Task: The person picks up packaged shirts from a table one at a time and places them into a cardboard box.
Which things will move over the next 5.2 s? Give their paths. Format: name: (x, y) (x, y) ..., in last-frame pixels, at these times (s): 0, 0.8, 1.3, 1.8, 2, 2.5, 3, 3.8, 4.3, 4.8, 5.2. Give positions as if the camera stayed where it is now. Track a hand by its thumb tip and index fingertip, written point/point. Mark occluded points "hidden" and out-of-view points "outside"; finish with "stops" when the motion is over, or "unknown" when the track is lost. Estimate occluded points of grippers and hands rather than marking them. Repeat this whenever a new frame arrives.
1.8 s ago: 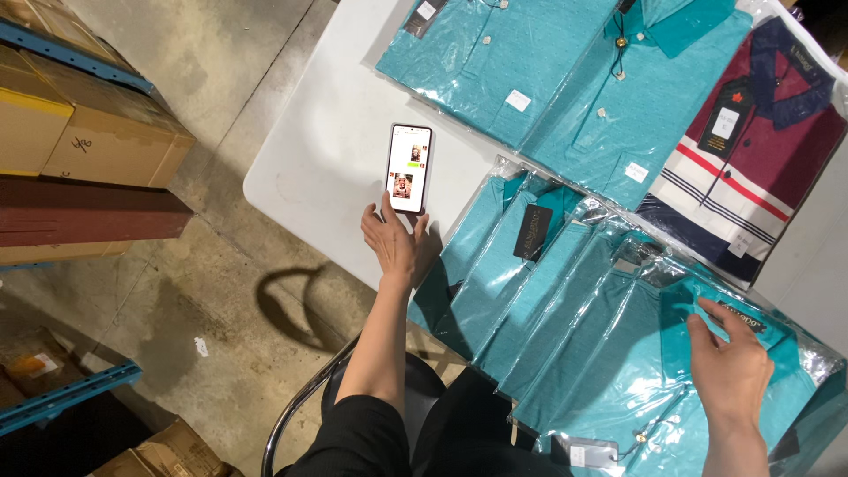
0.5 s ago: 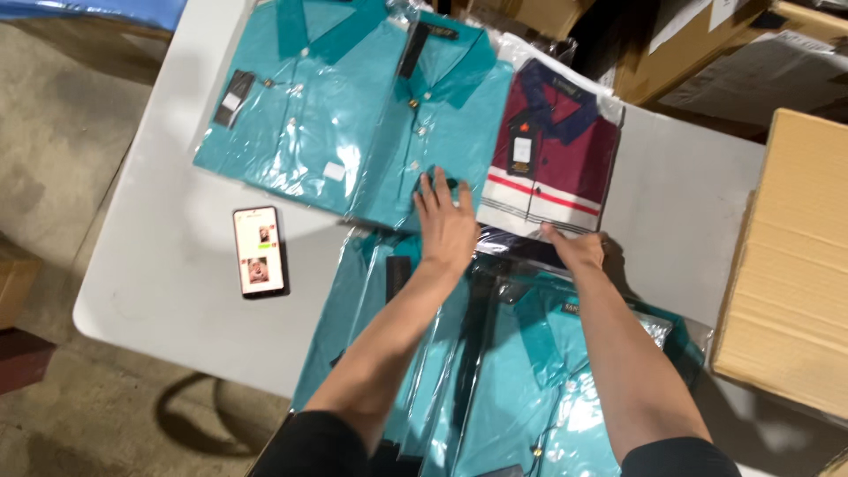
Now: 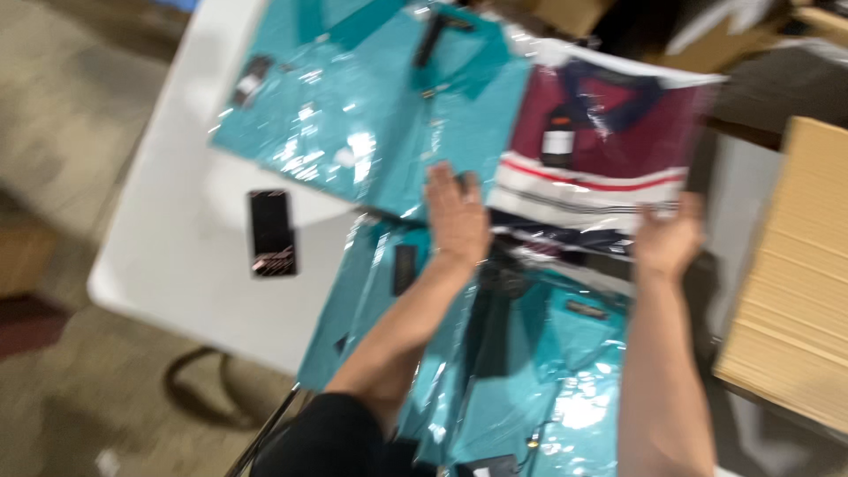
bagged maroon polo with white band: (603, 152) (582, 287) (529, 338) (541, 372) (514, 373) (522, 374) (503, 339) (499, 333) (520, 377) (534, 418) (444, 311)
bagged maroon, white and navy striped polo: hidden (554, 164) (554, 164) (554, 164) (554, 164) (554, 164) (554, 164) (562, 142) (599, 121) (645, 246) (550, 370)
left hand: (480, 212)/(473, 176) (493, 311)/(499, 273) (462, 342)/(445, 313) (488, 412)/(491, 361) (538, 426)/(497, 367) (521, 409)/(479, 344) (509, 366)/(483, 365) (499, 363)/(487, 369) (542, 393)/(475, 331) (447, 347)/(465, 354) (466, 345)/(444, 339)
right hand: (648, 205)/(677, 199) (639, 340)/(678, 337) (581, 376)/(616, 358) (589, 405)/(603, 369) (557, 414)/(562, 374) (553, 398)/(579, 373) (547, 379)/(539, 362) (582, 207)/(596, 196) (637, 194)/(680, 144) (730, 350)/(746, 319) (597, 434)/(607, 397)

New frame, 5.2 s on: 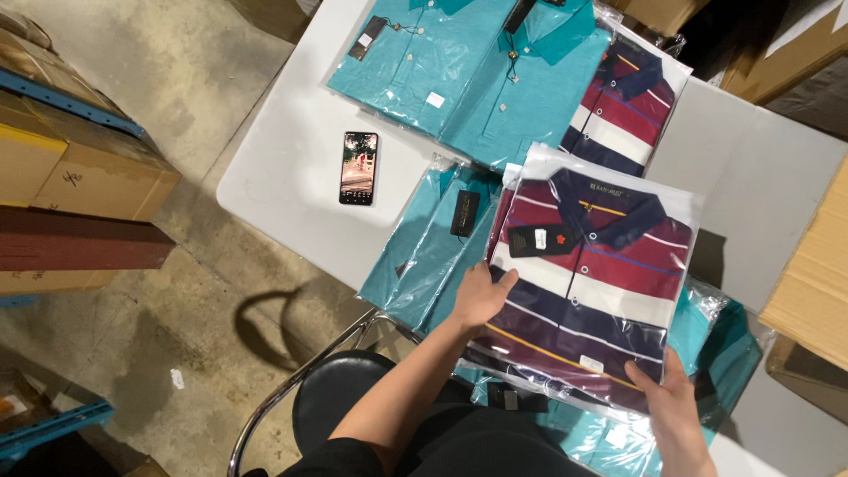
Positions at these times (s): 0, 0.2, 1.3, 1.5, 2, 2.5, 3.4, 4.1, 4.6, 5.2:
bagged maroon, white and navy striped polo: (590, 278) (590, 282) (609, 286) (670, 304) outside outside outside outside hidden hidden
left hand: (514, 272)/(494, 273) (512, 279)/(492, 281) (529, 311)/(525, 297) (577, 346)/(558, 317) outside outside outside (760, 361)/(775, 332) (555, 242)/(554, 241) (387, 166)/(350, 156)
right hand: (628, 362)/(642, 338) (624, 367)/(653, 348) (642, 357)/(667, 344) (700, 383)/(725, 363) outside outside outside (834, 361)/(842, 335) (592, 249)/(602, 234) (567, 243)/(571, 228)

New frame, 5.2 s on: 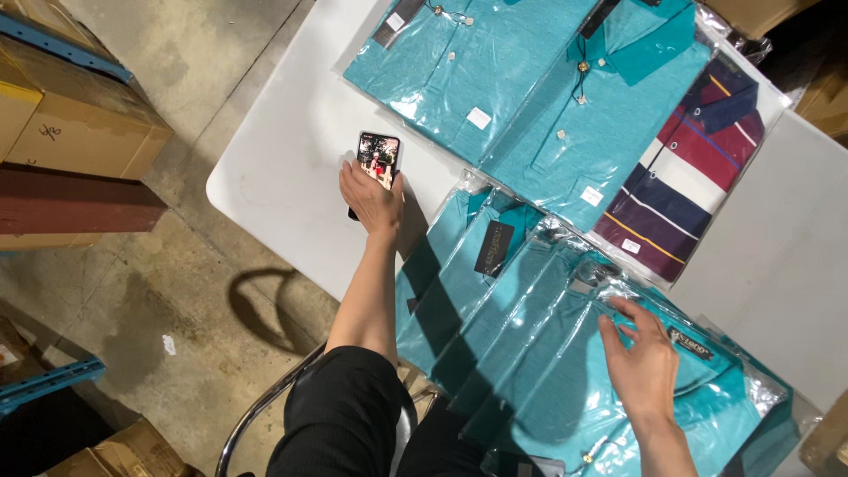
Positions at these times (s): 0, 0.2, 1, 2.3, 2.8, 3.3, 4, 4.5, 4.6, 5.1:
bagged maroon, white and navy striped polo: (685, 170) (685, 170) (685, 170) (685, 170) (685, 170) (685, 170) (687, 164) (683, 168) (689, 169) (783, 171)
left hand: (397, 174)/(355, 162) (396, 169)/(357, 155) (394, 176)/(362, 157) (394, 170)/(362, 155) (395, 170)/(362, 155) (395, 170)/(360, 155) (628, 243)/(635, 222) (616, 238)/(617, 227) (623, 226)/(622, 201) (580, 209)/(585, 182)
right hand: (606, 320)/(613, 299) (606, 317)/(611, 298) (601, 312)/(606, 296) (599, 314)/(605, 295) (599, 313)/(605, 295) (600, 312)/(606, 294) (645, 239)/(693, 245) (653, 224)/(701, 253) (662, 228)/(694, 248) (807, 264)/outside

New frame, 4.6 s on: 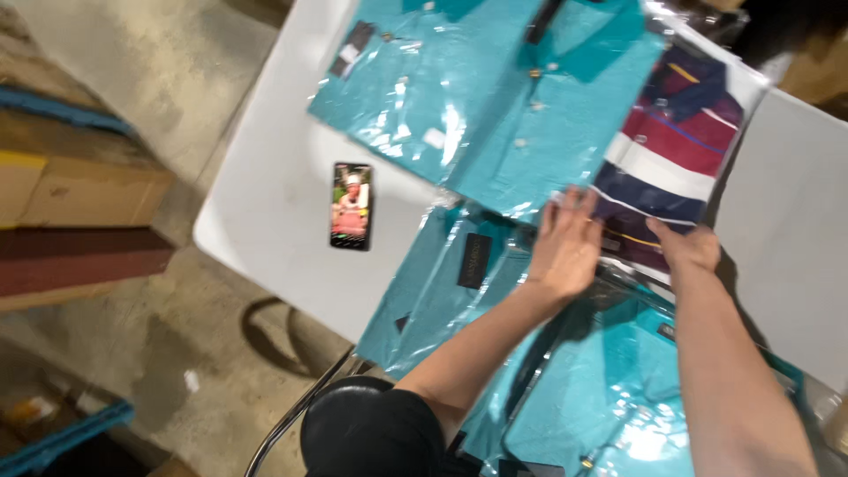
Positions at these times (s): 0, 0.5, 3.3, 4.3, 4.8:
bagged maroon, white and navy striped polo: (665, 156) (755, 158) outside outside outside
left hand: (593, 228)/(590, 202) (550, 215)/(550, 188) outside outside outside
right hand: (646, 219)/(682, 236) (782, 248)/(824, 213) outside outside outside

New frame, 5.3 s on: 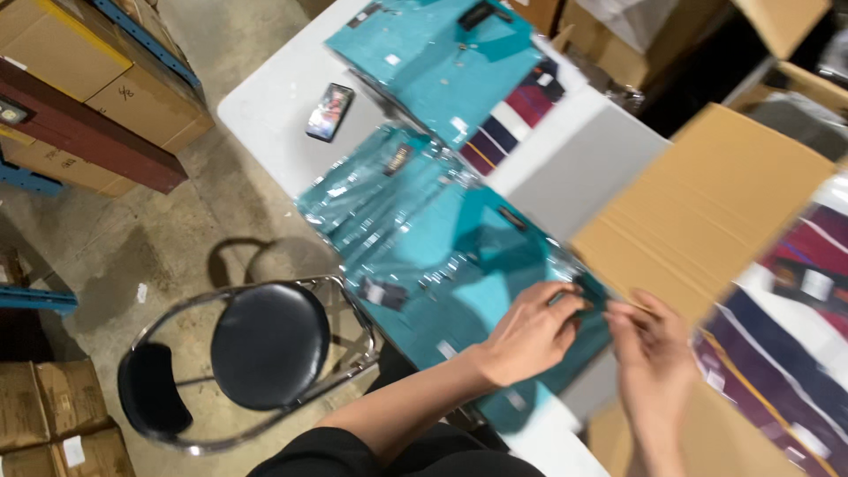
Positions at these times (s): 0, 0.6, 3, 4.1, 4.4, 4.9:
bagged teal polo with black tag: (384, 37) (384, 37) (457, 250) (468, 273) stops
bagged plain teal polo: hidden hidden (439, 54) (439, 54) (437, 50) (406, 136)
bagged maroon, white and navy striped polo: (514, 117) (514, 117) (514, 117) (532, 100) (530, 77) (574, 110)
left hand: (575, 320)/(588, 306) (405, 137)/(404, 119) (399, 243)/(384, 222) (419, 128)/(455, 90) (423, 113)/(444, 81) (360, 193)/(373, 160)
right hand: (619, 318)/(640, 295) (411, 123)/(422, 120) (466, 304)/(512, 295) (515, 123)/(543, 125) (525, 109)/(537, 92) (581, 167)/(595, 165)

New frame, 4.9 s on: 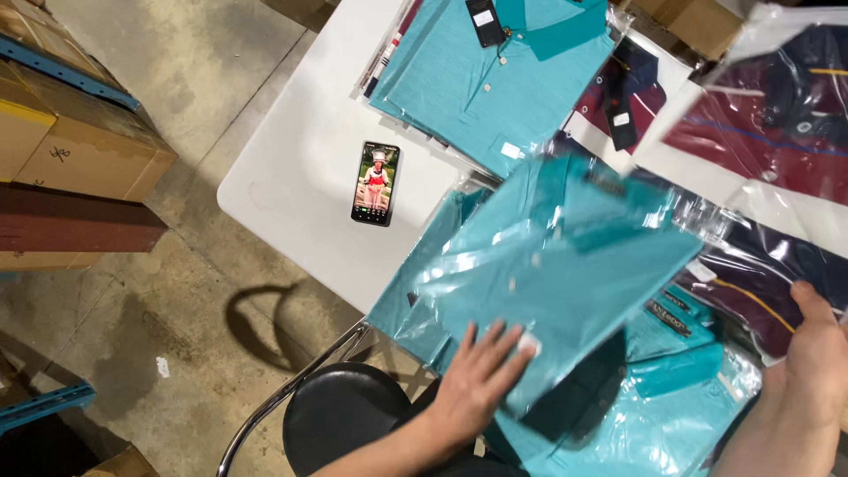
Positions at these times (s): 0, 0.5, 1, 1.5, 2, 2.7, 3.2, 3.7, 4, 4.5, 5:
bagged plain teal polo: (550, 278) (539, 301) (534, 313) (471, 290) stops
bagged maroon, white and navy striped polo: (762, 186) (814, 169) (691, 118) (618, 109) (632, 103) (677, 306) (659, 320) (703, 360) outside outside outside
bagged maroon, white and navy striped polo: (612, 113) (612, 113) (612, 113) hidden hidden (572, 291) (571, 297) (621, 403) hidden hidden hidden
left hand: (502, 368)/(530, 344) (522, 352)/(540, 335) (562, 335)/(557, 289) (602, 161)/(592, 143) (604, 165)/(594, 144) (593, 252)/(559, 252) (569, 296)/(534, 286) (575, 287)/(565, 288) (749, 403)/(720, 391) outside outside
right hand: (798, 282)/(818, 278) outside (707, 210)/(732, 189) (608, 183)/(614, 183) (632, 162)/(651, 158) (710, 360)/(739, 361) (723, 363)/(754, 381) (764, 372)/(802, 355) outside outside outside

